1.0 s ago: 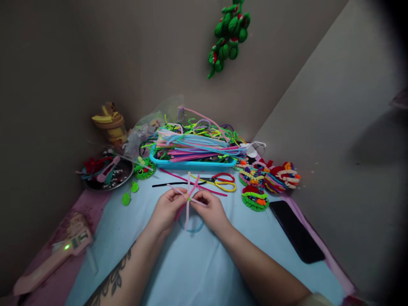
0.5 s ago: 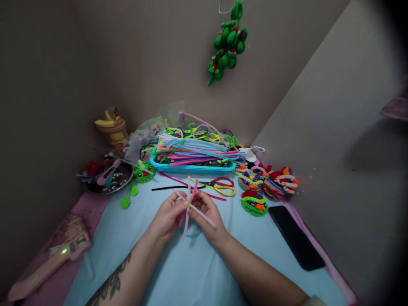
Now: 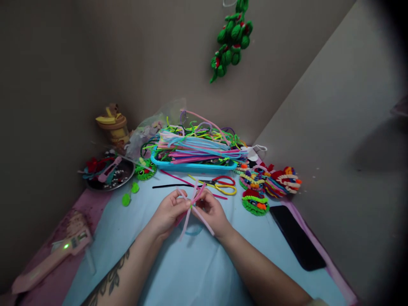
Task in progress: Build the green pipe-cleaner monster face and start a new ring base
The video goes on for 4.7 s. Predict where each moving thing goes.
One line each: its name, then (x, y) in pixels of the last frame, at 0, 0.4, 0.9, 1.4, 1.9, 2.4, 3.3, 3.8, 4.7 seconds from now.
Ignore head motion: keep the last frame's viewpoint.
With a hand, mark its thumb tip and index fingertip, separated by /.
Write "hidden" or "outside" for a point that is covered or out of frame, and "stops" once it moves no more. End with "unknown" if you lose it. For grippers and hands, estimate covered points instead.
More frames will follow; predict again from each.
left hand: (192, 203)/(185, 198) (193, 201)/(185, 199) (193, 201)/(185, 199) (193, 201)/(187, 202) (195, 204)/(189, 203) (195, 203)/(192, 204) (196, 202)/(195, 208) (193, 199)/(190, 208) (194, 201)/(190, 210)
right hand: (191, 207)/(194, 204) (189, 210)/(189, 203) (193, 206)/(189, 204) (195, 206)/(190, 206) (194, 207)/(195, 210) (195, 207)/(194, 208) (195, 204)/(197, 205) (195, 206)/(195, 201) (200, 202)/(198, 203)

